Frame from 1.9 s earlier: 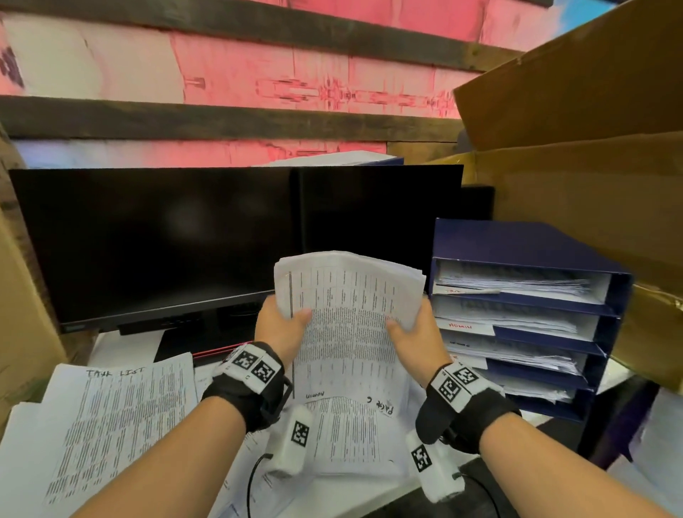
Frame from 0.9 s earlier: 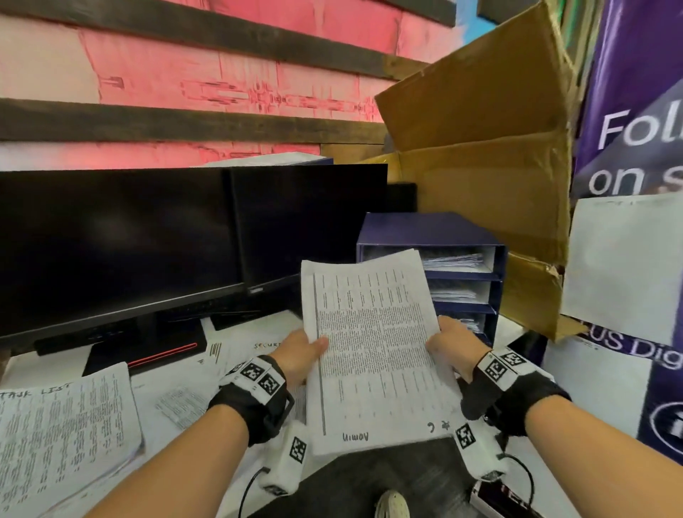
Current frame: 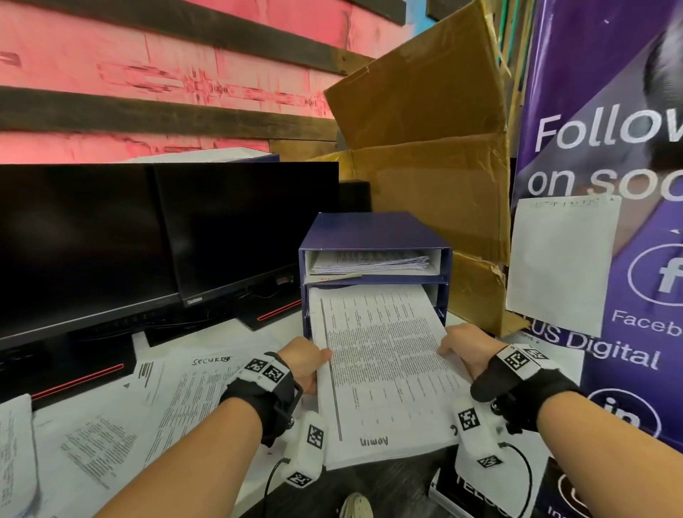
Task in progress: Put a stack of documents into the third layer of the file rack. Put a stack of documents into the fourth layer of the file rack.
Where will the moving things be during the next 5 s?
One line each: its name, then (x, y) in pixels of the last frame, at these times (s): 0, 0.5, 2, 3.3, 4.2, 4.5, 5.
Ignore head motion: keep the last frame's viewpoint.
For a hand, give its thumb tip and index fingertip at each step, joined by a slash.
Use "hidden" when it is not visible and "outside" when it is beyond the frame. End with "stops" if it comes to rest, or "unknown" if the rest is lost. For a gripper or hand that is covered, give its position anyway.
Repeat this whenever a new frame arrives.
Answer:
thick paper stack marked Admin: (382, 368) (375, 329) (381, 295) stops
printed document marked Security: (195, 397) (195, 397) (195, 397) (142, 388) (55, 347) (60, 375) (70, 386)
lined form marked H.R.: hidden hidden (265, 376) (265, 376) (265, 376) (265, 376) (206, 403)
left hand: (328, 356)/(331, 356) (324, 338)/(329, 339) (263, 352)/(266, 356) (85, 402)/(86, 396) outside outside outside
right hand: (439, 357)/(437, 349) (420, 316)/(421, 309) (338, 342)/(336, 346) (246, 406)/(274, 367) (166, 417)/(188, 403) (182, 400)/(197, 370) (191, 391)/(213, 354)

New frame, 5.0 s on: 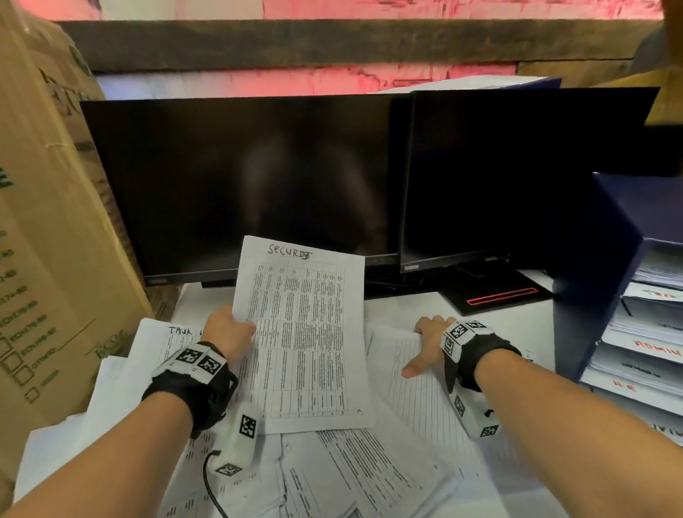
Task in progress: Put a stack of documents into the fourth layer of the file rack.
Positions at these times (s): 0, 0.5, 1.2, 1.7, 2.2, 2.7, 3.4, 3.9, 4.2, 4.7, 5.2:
printed document marked Security: (305, 334) (306, 333) (343, 325) (344, 340) (393, 412) (414, 452) outside outside (548, 503) (542, 502) (543, 508)
lined form marked H.R.: (418, 395) (435, 318) (493, 262) (468, 362) (513, 425) (540, 501) outside outside outside outside outside
left hand: (250, 325)/(250, 312) (253, 322)/(251, 311) (285, 313)/(288, 311) (328, 321)/(334, 308) (407, 358)/(415, 354) (419, 401)/(424, 382) (509, 439)/(514, 425) (494, 420)/(506, 407) (489, 419)/(501, 404) (481, 416)/(492, 401) (483, 416)/(496, 405)
right hand: (402, 372)/(419, 333) (470, 275)/(468, 280) (576, 230)/(566, 244) (561, 319)/(547, 330) (614, 390)/(595, 390) (650, 494)/(613, 477) outside outside outside outside outside

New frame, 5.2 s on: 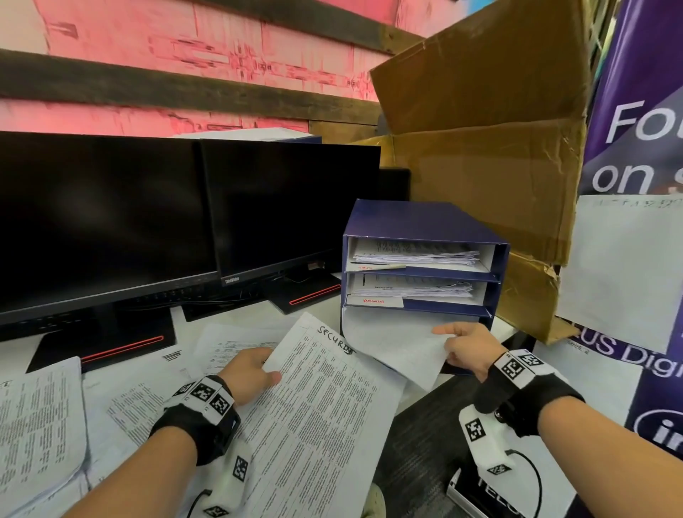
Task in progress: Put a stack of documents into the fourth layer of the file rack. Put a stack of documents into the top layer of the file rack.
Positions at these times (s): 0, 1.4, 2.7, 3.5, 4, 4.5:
printed document marked Security: (317, 422) (318, 433) (400, 416) (418, 367) (384, 346) (384, 346)
lined form marked H.R.: (400, 342) (390, 320) (410, 321) stops
left hand: (279, 376)/(288, 365) (281, 384)/(289, 376) (347, 373)/(345, 382) (356, 367)/(357, 369) (328, 352)/(333, 353) (301, 407)/(289, 372)
right hand: (449, 347)/(432, 335) (444, 329)/(436, 318) (467, 364)/(464, 359) (454, 357)/(451, 373) (427, 368)/(427, 377) (321, 374)/(338, 380)

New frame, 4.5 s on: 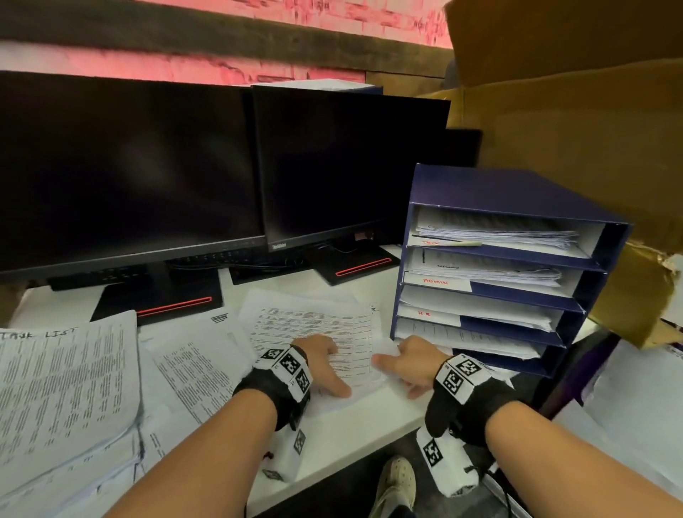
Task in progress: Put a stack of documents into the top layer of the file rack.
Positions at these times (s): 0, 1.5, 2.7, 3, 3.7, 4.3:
stapled document marked Admin: (315, 336) (258, 249) (374, 371) (376, 371) (380, 366) (396, 372)
printed document marked Task List: hidden (399, 209) (412, 247) (420, 249) (483, 338) (551, 364)
second printed document marked Task List: hidden hidden hidden (298, 237) (330, 248) (410, 260)
left hand: (348, 388)/(335, 348) (203, 241)/(211, 247) (307, 295)/(320, 286) (306, 300)/(315, 298) (314, 302)/(321, 305) (324, 301)/(321, 314)
right hand: (371, 356)/(388, 363) (445, 261)/(440, 241) (441, 302)/(439, 295) (456, 303)/(447, 300) (515, 330)/(500, 337) (618, 321)/(624, 327)

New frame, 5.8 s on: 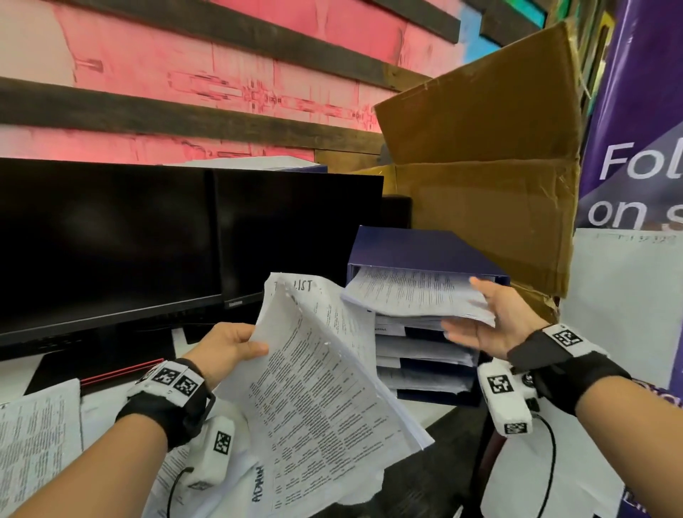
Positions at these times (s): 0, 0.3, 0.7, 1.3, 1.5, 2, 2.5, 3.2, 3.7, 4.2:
stapled document marked Admin: (315, 406) (325, 411) (337, 409) (376, 380) (377, 359) (388, 367) (396, 410) (412, 382) (388, 350) (380, 325)
printed document marked Task List: (418, 295) (414, 283) (451, 286) hidden hidden hidden hidden hidden hidden hidden
second printed document marked Task List: (344, 320) (355, 325) (399, 330) (447, 317) (476, 395) (485, 381) (460, 297) (470, 284) (462, 287) (462, 287)
left hand: (263, 347)/(276, 348) (273, 349)/(284, 352) (288, 341)/(296, 345) (325, 325)/(330, 331) (318, 322)/(325, 329) (326, 329)/(334, 336) (346, 356)/(350, 359) (350, 334)/(356, 339) (333, 325)/(338, 332) (324, 326)/(334, 323)
right hand: (464, 287)/(452, 297) (461, 292)/(456, 290) (442, 292)/(420, 313) (457, 339)/(448, 330) (456, 343)/(448, 337) (471, 338)/(467, 335) (475, 324)/(471, 328) (480, 283)/(461, 297) (462, 294)/(456, 297) (430, 342)/(417, 333)

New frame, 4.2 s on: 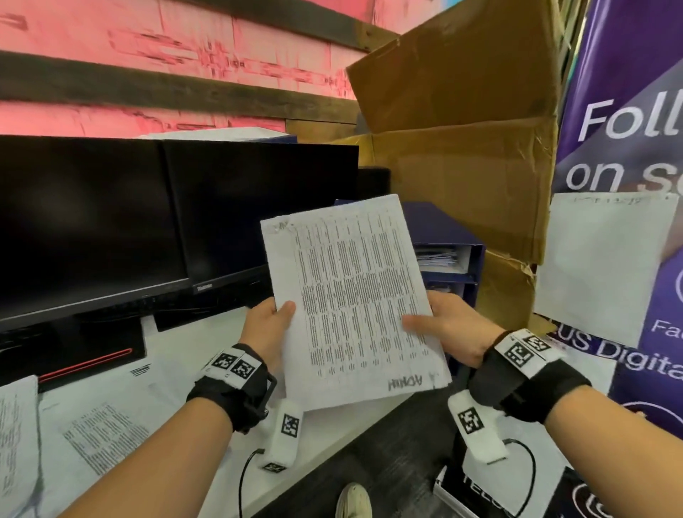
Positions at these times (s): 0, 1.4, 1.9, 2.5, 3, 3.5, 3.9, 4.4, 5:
stapled document marked Admin: (352, 302) (359, 370) (365, 384) (375, 374) (410, 459) (401, 478) (416, 408) (421, 393) (414, 341)
left hand: (294, 306)/(304, 302) (273, 334)/(274, 332) (277, 347)/(283, 349) (283, 353)/(289, 353) (313, 405)/(318, 411) (327, 389)/(335, 397) (337, 366)/(332, 365) (326, 330)/(334, 330) (344, 313)/(354, 319)
right hand: (404, 316)/(391, 308) (435, 322)/(427, 323) (440, 321)/(432, 329) (452, 329)/(451, 339) (469, 422)/(460, 422) (454, 416)/(438, 390) (475, 360)/(468, 370) (484, 384)/(470, 373) (470, 317)/(461, 316)

